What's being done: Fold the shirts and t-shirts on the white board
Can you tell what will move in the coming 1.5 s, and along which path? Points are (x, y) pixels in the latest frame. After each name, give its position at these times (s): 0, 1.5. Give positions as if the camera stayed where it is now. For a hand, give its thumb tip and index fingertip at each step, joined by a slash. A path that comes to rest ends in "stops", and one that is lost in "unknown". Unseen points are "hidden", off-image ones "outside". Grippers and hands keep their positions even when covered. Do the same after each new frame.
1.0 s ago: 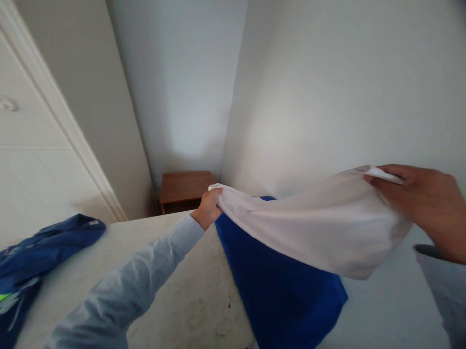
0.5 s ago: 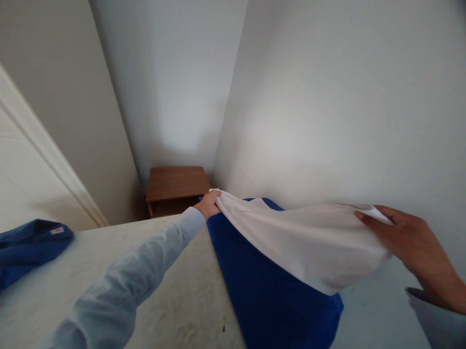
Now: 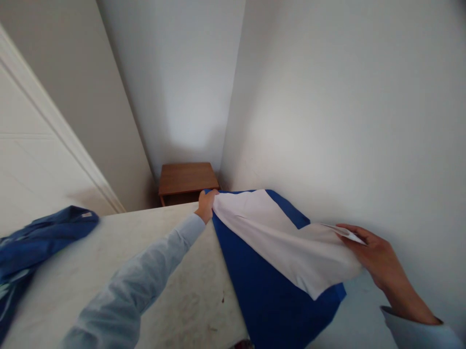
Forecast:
white folded t-shirt: (284, 240) (278, 278)
left hand: (219, 193)/(213, 190) (257, 328)/(254, 326)
right hand: (337, 232)/(335, 228) (326, 300)/(323, 291)

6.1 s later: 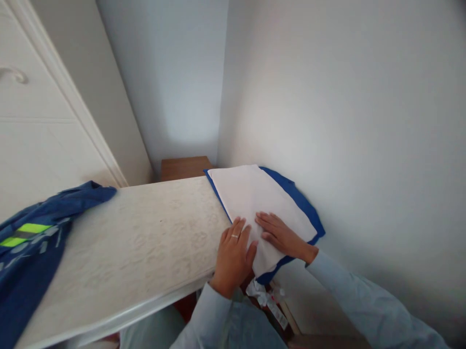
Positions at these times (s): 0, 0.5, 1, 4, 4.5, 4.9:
white folded t-shirt: (262, 206) (266, 217) stops
left hand: (253, 241)/(252, 229) (249, 237)/(244, 221) (231, 258)/(234, 265) unknown
right hand: (261, 234)/(252, 219) (306, 227)/(297, 219) (275, 251)/(265, 255) unknown

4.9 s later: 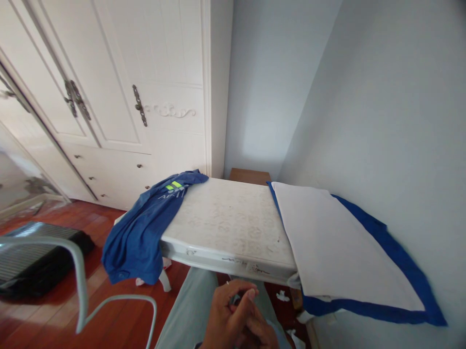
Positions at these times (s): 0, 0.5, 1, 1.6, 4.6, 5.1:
blue work shirt with reflective stripe: (147, 221) (147, 221) (147, 221) (147, 221) (232, 275) (229, 274)
left hand: (251, 291)/(257, 295) (255, 288)/(266, 304) (259, 288)/(267, 302) (264, 291)/(271, 305) (284, 338)/(276, 328) (229, 275)/(237, 265)

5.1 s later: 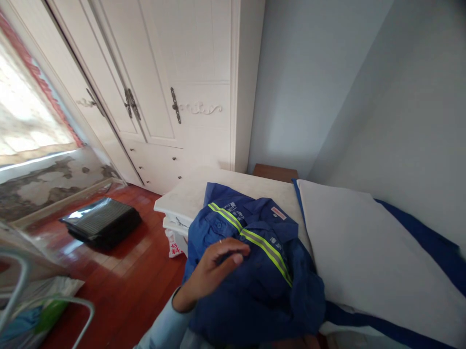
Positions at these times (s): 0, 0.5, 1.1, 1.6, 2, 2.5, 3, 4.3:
blue work shirt with reflective stripe: (242, 260) (242, 260) (221, 215) (228, 228) (225, 222) (220, 221) (223, 227) (216, 211)
left hand: (240, 258)/(249, 251) (214, 192)/(213, 186) (174, 148)/(173, 147) (220, 196)/(218, 189) (212, 191)/(211, 184) (213, 188)/(210, 181) (212, 188)/(209, 181) (198, 187)/(198, 180)

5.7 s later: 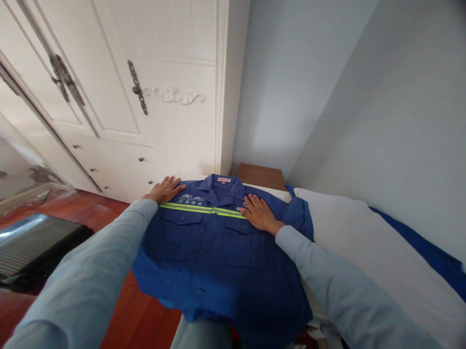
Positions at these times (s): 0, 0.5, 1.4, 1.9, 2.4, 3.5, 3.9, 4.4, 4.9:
blue work shirt with reflective stripe: (211, 252) (211, 252) (211, 252) (211, 252) (211, 252) (202, 254) (203, 255) (220, 256) (233, 251)

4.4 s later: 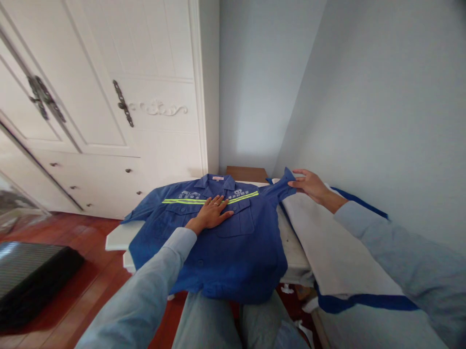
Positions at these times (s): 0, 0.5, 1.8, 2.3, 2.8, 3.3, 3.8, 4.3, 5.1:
blue work shirt with reflective stripe: (213, 236) (224, 236) stops
left hand: (232, 212)/(229, 201) (246, 211)/(241, 199) (245, 211)/(241, 200) (245, 211)/(240, 201) (241, 204)/(238, 198) (190, 189)/(191, 185) (197, 191)/(197, 185) (197, 190)/(197, 184) (173, 199)/(165, 191)
right hand: (287, 184)/(290, 172) (300, 198)/(302, 196) (278, 189)/(272, 183) (258, 188)/(259, 188) (257, 186)/(258, 187) (232, 189)/(230, 183) (198, 200)/(198, 191) stops

